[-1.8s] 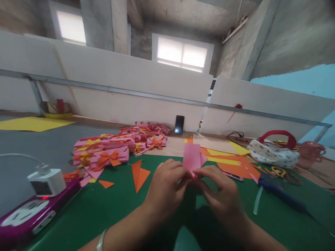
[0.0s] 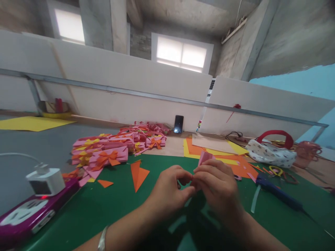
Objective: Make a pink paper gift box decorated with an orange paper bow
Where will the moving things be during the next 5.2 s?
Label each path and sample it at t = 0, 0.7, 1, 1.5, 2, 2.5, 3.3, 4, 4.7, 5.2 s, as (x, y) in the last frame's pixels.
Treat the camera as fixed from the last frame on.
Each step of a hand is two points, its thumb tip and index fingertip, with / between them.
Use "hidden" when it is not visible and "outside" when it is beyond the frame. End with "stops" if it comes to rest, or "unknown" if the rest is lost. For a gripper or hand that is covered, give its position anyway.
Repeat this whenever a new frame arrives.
pink folded paper box: (203, 162) (195, 168) (193, 164) (187, 170) (186, 169) (190, 169) (194, 169) (194, 169) (195, 160) (196, 160)
left hand: (193, 187)/(196, 187) (191, 181)/(185, 178) (184, 180)/(183, 173) (178, 185)/(181, 172) (175, 188)/(182, 178) (177, 195)/(182, 174) (177, 189)/(180, 185) (182, 181)/(182, 180) (189, 178)/(186, 175) (187, 179)/(185, 165)
right hand: (198, 176)/(194, 182) (201, 171)/(195, 170) (206, 173)/(200, 172) (194, 182)/(194, 183) (188, 189)/(177, 180) (179, 188)/(174, 191) (186, 193)/(184, 200) (186, 179)/(183, 173) (190, 170)/(189, 176) (189, 171)/(188, 175)

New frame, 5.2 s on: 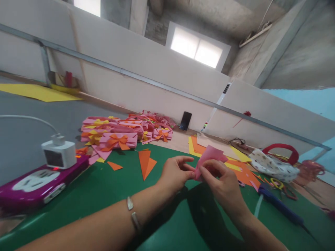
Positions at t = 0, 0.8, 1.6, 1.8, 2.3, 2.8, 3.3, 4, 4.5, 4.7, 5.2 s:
pink folded paper box: (209, 159) (208, 162) (203, 165) (203, 165) (203, 165) (202, 164) (205, 164) (211, 165) (213, 163) (205, 171) (214, 179)
left hand: (198, 176)/(196, 162) (201, 177)/(201, 174) (195, 174)/(196, 173) (195, 173)/(197, 172) (192, 178)/(197, 177) (195, 184)/(193, 179) (193, 182)/(193, 182) (193, 177)/(196, 177) (193, 178)/(200, 177) (194, 178)/(201, 177) (210, 178)/(209, 159)
right hand: (202, 169)/(200, 173) (199, 171)/(200, 171) (208, 169)/(201, 168) (207, 166)/(202, 162) (202, 174)/(199, 177) (197, 181)/(195, 179) (199, 178)/(192, 176) (204, 173)/(201, 177) (207, 171)/(200, 167) (208, 168)/(206, 171) (222, 169)/(218, 175)

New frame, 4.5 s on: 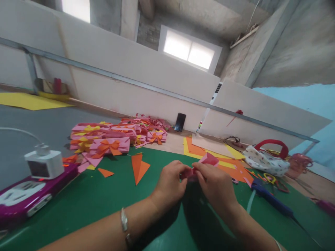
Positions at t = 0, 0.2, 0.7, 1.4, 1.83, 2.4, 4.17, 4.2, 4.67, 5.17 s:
pink folded paper box: (204, 163) (196, 172) (203, 179) (204, 185) (204, 185) (204, 184) hidden hidden (214, 182) (220, 182)
blue hot glue gun: (266, 195) (266, 195) (266, 195) (266, 195) (266, 195) (266, 195) hidden hidden (262, 195) (259, 194)
left hand: (186, 179)/(192, 177) (187, 179)/(193, 177) (200, 178)/(199, 159) (202, 169)/(207, 167) (203, 172)/(208, 170) (205, 171)/(209, 171) unknown
right hand: (199, 171)/(192, 168) (199, 168)/(198, 171) (210, 169)/(207, 174) (215, 168)/(207, 169) (213, 170)/(208, 174) (219, 174)/(211, 176) unknown

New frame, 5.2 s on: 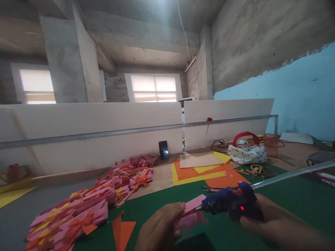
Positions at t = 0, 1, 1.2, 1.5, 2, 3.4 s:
pink folded paper box: (191, 213) (188, 209) (183, 205) (179, 203) (174, 200) (175, 200)
blue hot glue gun: (233, 202) (230, 210) (228, 210) (226, 209) (219, 205) (239, 185)
left hand: (182, 231)/(186, 209) (184, 250)/(188, 220) (183, 243)/(186, 219) (182, 237)/(184, 221) (178, 249)/(183, 221) (178, 240)/(184, 221)
right hand: (236, 219)/(228, 210) (241, 234)/(222, 220) (239, 234)/(218, 217) (236, 234)/(210, 209) (228, 231)/(209, 211) (243, 194)/(238, 189)

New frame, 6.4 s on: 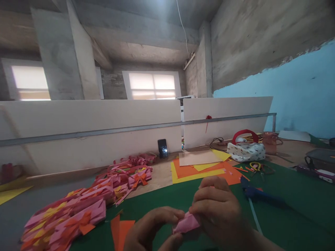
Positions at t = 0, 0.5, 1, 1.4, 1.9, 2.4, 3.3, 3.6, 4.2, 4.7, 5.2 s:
pink folded paper box: (188, 222) (190, 222) (192, 225) (191, 225) (186, 208) (177, 187) (177, 213) (177, 222) (176, 235) (176, 243) outside
right hand: (194, 207)/(190, 216) (192, 213)/(195, 215) (192, 213)/(196, 217) (189, 215)/(196, 220) (188, 199)/(188, 193) (189, 197)/(182, 183) (191, 211)/(182, 215) (188, 221)/(191, 226) (182, 218)/(191, 227) (182, 207)/(194, 219) (186, 229)/(184, 226)

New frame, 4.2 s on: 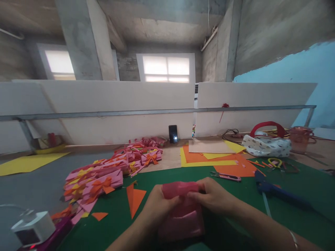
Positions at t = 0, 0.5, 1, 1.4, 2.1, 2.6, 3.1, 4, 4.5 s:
pink folded paper box: (182, 211) (182, 217) (187, 227) (188, 231) (189, 235) (187, 232) (188, 232) (191, 230) (193, 232)
left hand: (190, 199)/(192, 193) (186, 202)/(188, 196) (181, 198)/(183, 196) (182, 202)/(182, 204) (185, 205)/(185, 210) (180, 201)/(183, 207) (181, 201)/(185, 207) (184, 199)/(184, 210) (188, 199)/(188, 211)
right hand: (189, 198)/(197, 207) (189, 188)/(200, 201) (192, 207)/(190, 204) (191, 206)/(187, 205) (195, 212)/(190, 209) (193, 210)/(190, 209) (194, 208)/(192, 213) (192, 201)/(192, 200) (196, 205)/(184, 203)

